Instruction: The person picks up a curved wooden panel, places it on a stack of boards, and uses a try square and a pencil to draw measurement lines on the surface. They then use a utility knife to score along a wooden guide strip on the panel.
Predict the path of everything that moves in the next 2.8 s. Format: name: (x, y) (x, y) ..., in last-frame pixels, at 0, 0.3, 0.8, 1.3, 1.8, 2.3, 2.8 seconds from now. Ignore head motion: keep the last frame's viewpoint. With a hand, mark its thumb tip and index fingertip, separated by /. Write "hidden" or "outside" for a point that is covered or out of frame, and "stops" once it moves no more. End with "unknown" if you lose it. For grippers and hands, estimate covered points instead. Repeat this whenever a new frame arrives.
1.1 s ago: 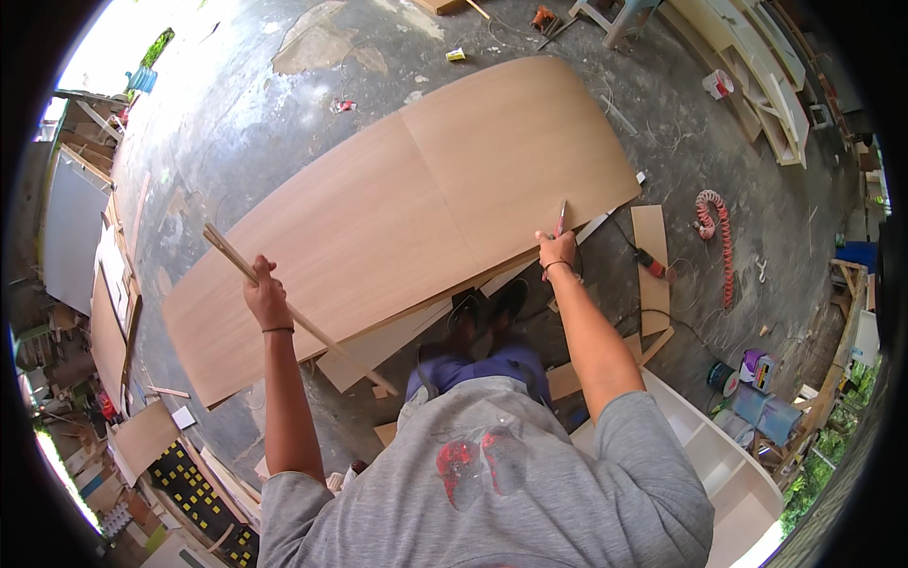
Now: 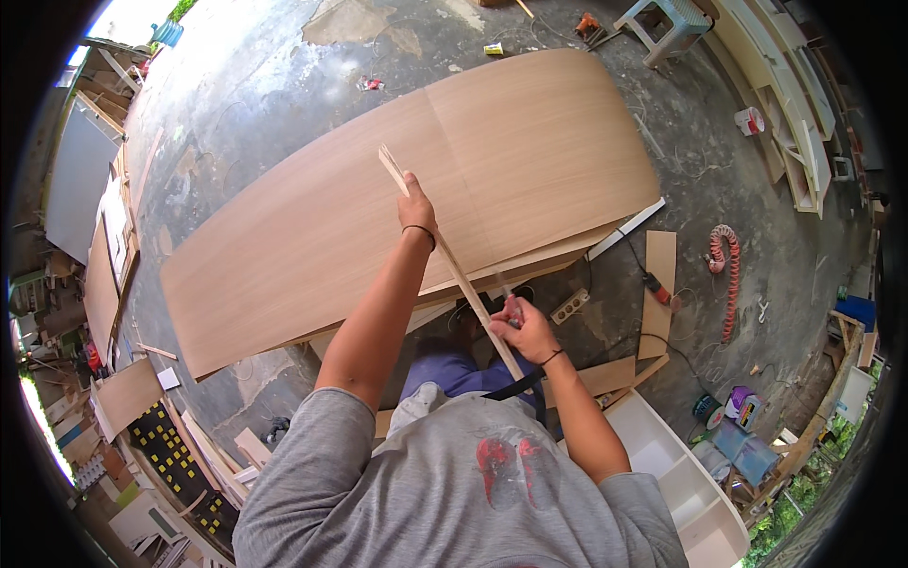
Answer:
long wooden guide strip: (453, 264) (459, 243) (465, 216) (462, 204) stops
utility knife: (511, 302) (512, 294) (508, 284) (491, 281) stops
left hand: (407, 172)/(423, 199) (435, 168)/(426, 183) (461, 201)/(449, 177) (461, 202)/(449, 177) unknown
right hand: (494, 323)/(504, 314) (490, 310)/(505, 298) (494, 287)/(504, 278) (488, 291)/(497, 268) stops

